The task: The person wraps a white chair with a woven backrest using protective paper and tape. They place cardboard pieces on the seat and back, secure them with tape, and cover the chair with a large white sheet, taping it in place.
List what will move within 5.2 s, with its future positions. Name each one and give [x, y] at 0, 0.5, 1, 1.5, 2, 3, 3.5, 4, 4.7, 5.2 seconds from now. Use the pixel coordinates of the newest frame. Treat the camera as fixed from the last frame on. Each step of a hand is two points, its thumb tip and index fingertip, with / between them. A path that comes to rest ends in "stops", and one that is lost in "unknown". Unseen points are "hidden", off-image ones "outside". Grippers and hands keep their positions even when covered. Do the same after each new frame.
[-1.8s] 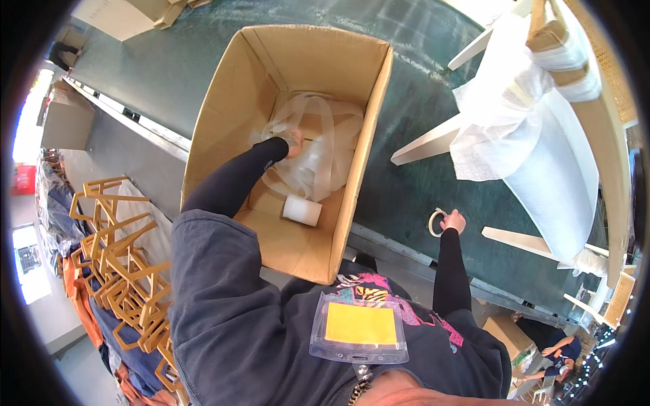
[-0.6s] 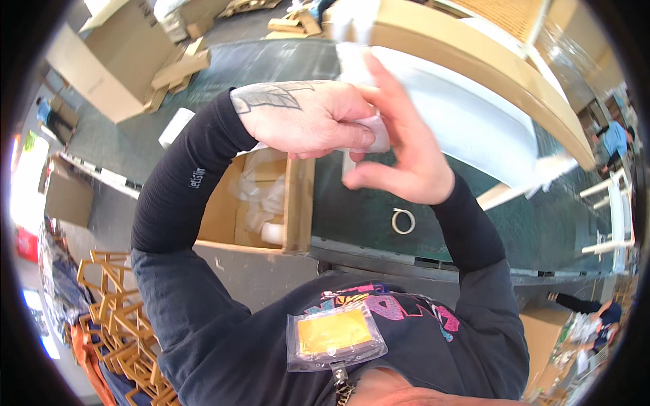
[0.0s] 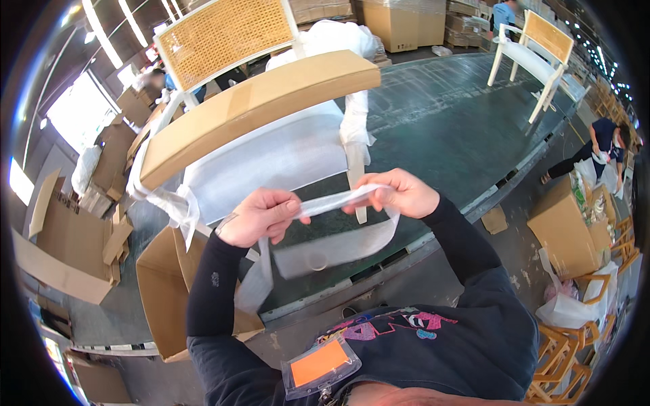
white wrapping strip: [335, 203] [316, 151] [314, 156] [317, 155] [306, 134] [366, 142] [386, 189] [374, 168] [340, 132] [292, 85]
left hand: [295, 201]/[303, 219] [266, 133]/[270, 131] [303, 93]/[306, 94] [313, 89]/[316, 90] [284, 101]/[288, 102] [362, 185]/[374, 187] [389, 230]/[399, 243] [394, 247]/[390, 247] [348, 93]/[345, 87] [320, 62]/[311, 33]
right hand: [374, 192]/[377, 207] [397, 111]/[390, 116] [339, 88]/[335, 90] [321, 93]/[310, 100] [358, 72]/[356, 78] [425, 162]/[418, 175] [404, 210]/[393, 220] [389, 219]/[385, 229] [393, 62]/[374, 57] [350, 79]/[350, 83]

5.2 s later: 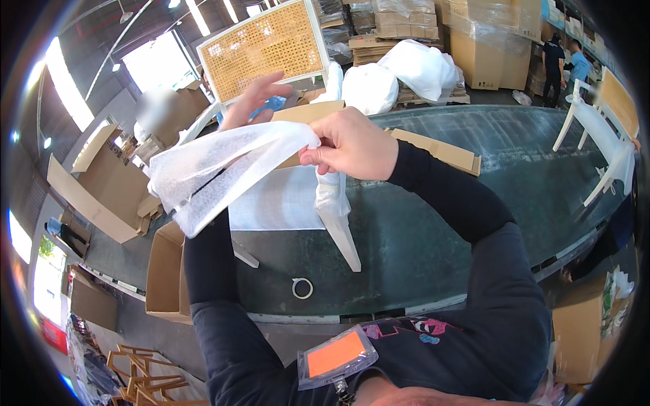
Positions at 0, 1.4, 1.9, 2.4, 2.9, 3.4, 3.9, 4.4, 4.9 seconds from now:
roll of masking tape: [303, 288] [303, 288] [303, 288] [303, 288] [303, 288] [300, 285] [380, 247] [386, 132] [364, 123]
white wrapping strip: [239, 162] [320, 143] [308, 142] [284, 152] [376, 157] [395, 146] [322, 149] [319, 151] [324, 155]
left hand: [292, 127]/[293, 88] [306, 141]/[327, 120] [326, 109]/[316, 109] [330, 98]/[333, 103] [347, 94]/[351, 100] [354, 92]/[355, 99] [342, 100]/[348, 108] [339, 108]/[341, 111] [337, 109]/[342, 111]
right hand: [311, 156]/[313, 159] [327, 97]/[328, 96] [318, 97]/[322, 91] [314, 90]/[324, 88] [371, 261]/[372, 271] [302, 280]/[307, 275] [389, 249]/[390, 237] [396, 144]/[382, 129] [373, 99]/[364, 105]

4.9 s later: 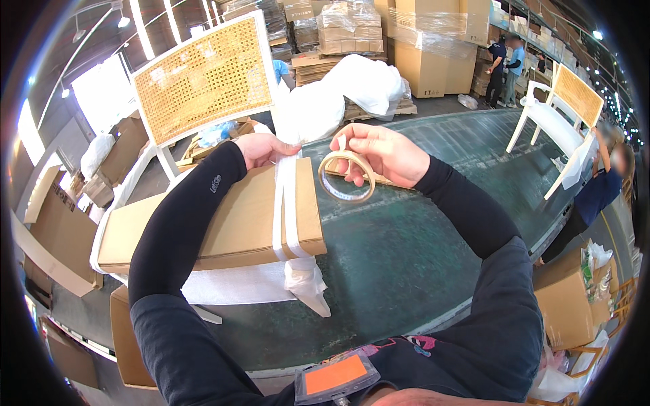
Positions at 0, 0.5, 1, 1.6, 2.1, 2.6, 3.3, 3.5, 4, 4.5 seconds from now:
roll of masking tape: [346, 177] [335, 151] [322, 154] [313, 149] [329, 164] [328, 167] [323, 190] [308, 192] [279, 176] [245, 159]
left hand: [297, 150]/[301, 150] [298, 144]/[303, 147] [292, 145]/[300, 150] [303, 132]/[301, 142] [300, 130]/[307, 150] [284, 152]/[291, 157] [285, 155]/[288, 154] [285, 154]/[286, 152] [285, 156]/[279, 159] [284, 160]/[257, 153]
right hand: [352, 141]/[339, 148] [314, 122]/[312, 129] [287, 149]/[296, 142] [285, 150]/[285, 138] [280, 155]/[305, 156] [281, 153]/[301, 157] [314, 172]/[315, 187] [297, 174]/[291, 185] [285, 175]/[275, 175] [315, 132]/[312, 127]

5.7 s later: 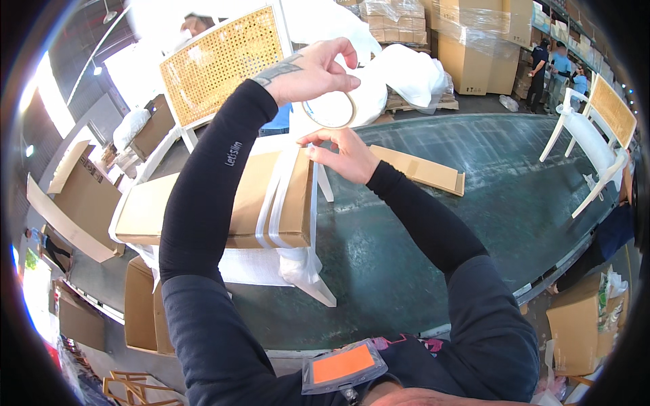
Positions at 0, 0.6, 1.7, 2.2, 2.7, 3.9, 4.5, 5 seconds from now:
roll of masking tape: [329, 107] [358, 138] hidden [249, 139] [346, 107] [347, 177] [352, 175] [355, 221]
left hand: [360, 82]/[352, 67] [379, 115]/[372, 104] [274, 157]/[277, 156] [248, 131]/[248, 129] [358, 97]/[348, 90] [307, 134]/[275, 145] [294, 149]/[275, 150] [300, 144]/[279, 143]
right hand: [311, 150]/[304, 145] [360, 132]/[353, 131] [277, 159]/[271, 156] [290, 172]/[280, 167] [356, 85]/[344, 96] [309, 149]/[308, 155] [299, 157]/[298, 162] [330, 193]/[330, 194]

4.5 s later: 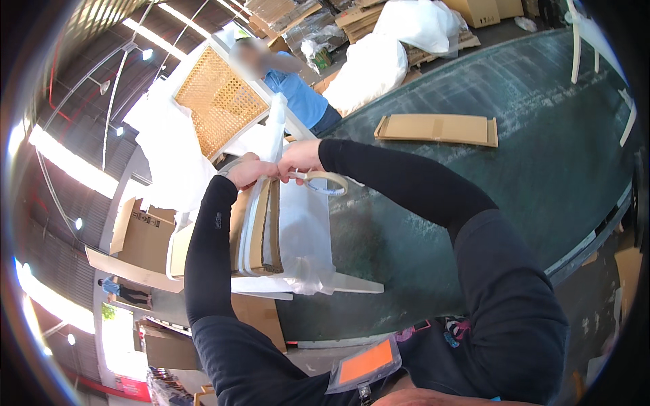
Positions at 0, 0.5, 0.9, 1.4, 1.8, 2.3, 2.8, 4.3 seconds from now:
roll of masking tape: [326, 184] [361, 216] [401, 268] [400, 318] [456, 312] [524, 264] [542, 258] [511, 293]
large white sheet: [168, 147] [168, 147] [168, 147] [168, 147] [168, 147] [168, 147] [168, 147] [258, 247]
left hand: [275, 173]/[264, 177] [281, 165]/[267, 168] [270, 147]/[239, 142] [403, 321]/[390, 318] [467, 329]/[463, 328] [505, 296]/[499, 288] [284, 316]/[289, 312] [193, 276]/[188, 285]
right hand: [280, 179]/[283, 183] [335, 194]/[336, 194] [381, 231]/[381, 235] [401, 298]/[398, 294] [478, 274]/[475, 266] [522, 277]/[525, 274] [536, 237]/[539, 232] [327, 327]/[317, 320]

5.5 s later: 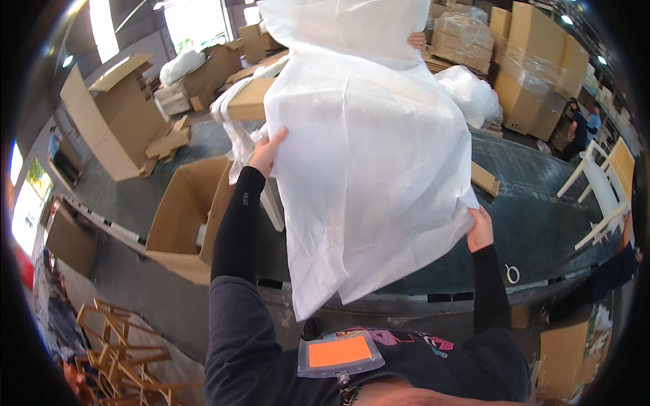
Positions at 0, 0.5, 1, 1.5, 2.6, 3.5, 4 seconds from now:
large white sheet: [366, 162] [282, 136] [308, 153] [312, 154] [332, 50] [300, 45] [316, 47]
left hand: [280, 131]/[283, 134] [189, 95]/[200, 92] [222, 121]/[230, 121] [224, 143]/[233, 140] [224, 93]/[245, 85] [316, 112]/[319, 104] [311, 124]/[312, 112]
right hand: [474, 207]/[467, 199] [484, 193]/[476, 177] [481, 217]/[478, 205] [455, 224]/[454, 217] [354, 16]/[358, 14] [314, 75]/[318, 75] [341, 142]/[333, 129]

